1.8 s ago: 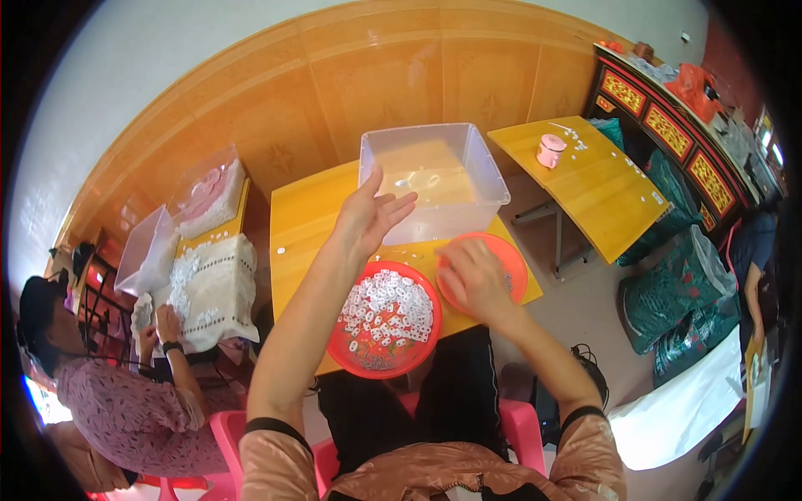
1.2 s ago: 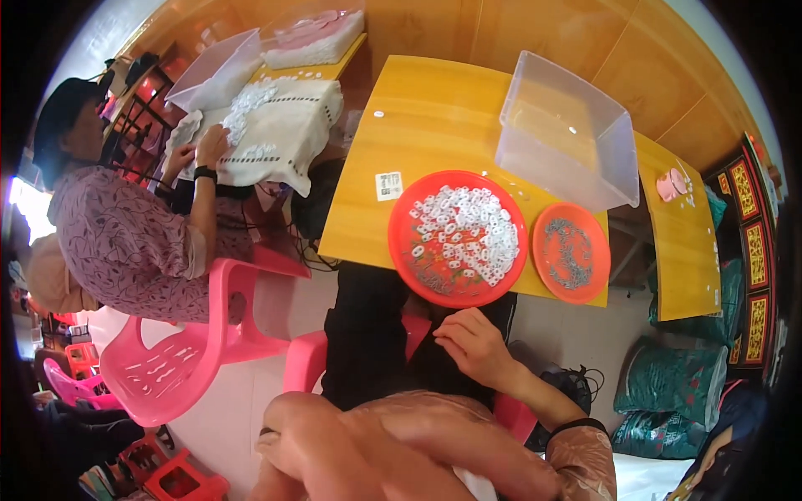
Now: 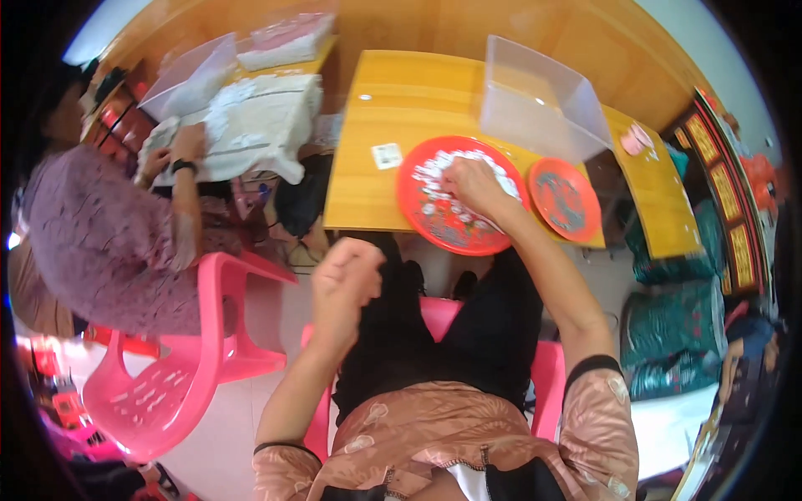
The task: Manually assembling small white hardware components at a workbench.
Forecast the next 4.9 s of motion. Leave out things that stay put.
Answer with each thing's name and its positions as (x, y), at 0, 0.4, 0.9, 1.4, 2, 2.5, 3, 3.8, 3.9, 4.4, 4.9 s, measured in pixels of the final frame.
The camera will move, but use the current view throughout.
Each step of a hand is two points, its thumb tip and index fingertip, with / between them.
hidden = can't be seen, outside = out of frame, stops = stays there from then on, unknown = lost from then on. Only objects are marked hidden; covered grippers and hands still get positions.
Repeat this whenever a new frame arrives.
small white plastic insert: hidden hidden hidden hidden hidden hidden (462, 260) (459, 280) (460, 280) (456, 280) (460, 284)
small metal spring: hidden hidden hidden hidden hidden hidden (480, 262) (470, 287) stops
left hand: (375, 252)/(379, 259) (449, 272)/(447, 282) (432, 274)/(438, 265) (452, 287)/(455, 294) (446, 197)/(442, 186) (449, 197)/(448, 185) (463, 266)/(462, 251) (457, 285)/(460, 266) (459, 286)/(461, 267) (454, 286)/(456, 267) (461, 293)/(464, 274)
right hand: (452, 188)/(456, 186) (463, 189)/(468, 186) (455, 249)/(458, 242) (471, 300)/(476, 296) (486, 279)/(492, 274) (486, 275)/(492, 273) (494, 267)/(489, 263) (484, 293)/(480, 285) (484, 292)/(478, 286) (482, 292)/(478, 287) (487, 294)/(490, 292)

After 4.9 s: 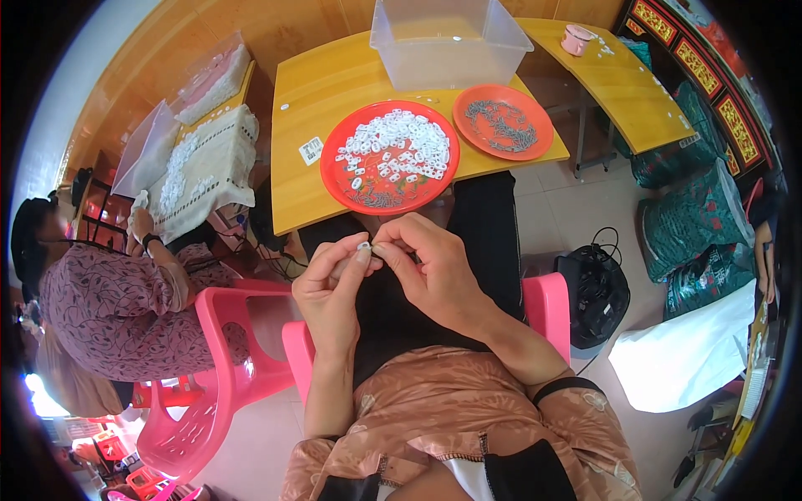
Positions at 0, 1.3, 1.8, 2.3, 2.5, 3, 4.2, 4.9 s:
small white plastic insert: (365, 247) (308, 226) (310, 221) (321, 223) (325, 223) (354, 230) stops
small metal spring: (371, 248) (315, 229) (317, 224) (328, 225) (332, 221) hidden hidden hidden
white plastic cord lock shell: hidden hidden hidden (350, 179) (349, 214) (366, 222) (368, 222) (361, 228)
left hand: (369, 255)/(364, 235) (306, 233)/(304, 219) (310, 227)/(310, 214) (321, 226)/(319, 214) (326, 228)/(321, 215) (356, 237)/(351, 222) stops
right hand: (389, 248)/(392, 244) (367, 175)/(369, 175) (366, 174)/(373, 166) (355, 178)/(355, 174) (359, 215)/(346, 209) (376, 224)/(369, 208) (380, 224)/(373, 208) (377, 230)/(371, 216)

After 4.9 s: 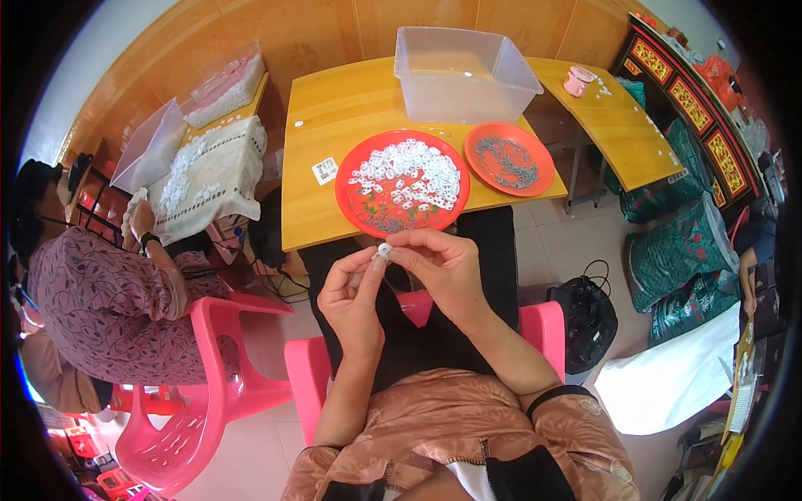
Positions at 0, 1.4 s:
small white plastic insert: (378, 257) (382, 281)
white plastic cord lock shell: (385, 250) (384, 274)
left hand: (382, 262)/(373, 248) (395, 286)/(395, 259)
right hand: (400, 254)/(395, 239) (402, 280)/(402, 290)

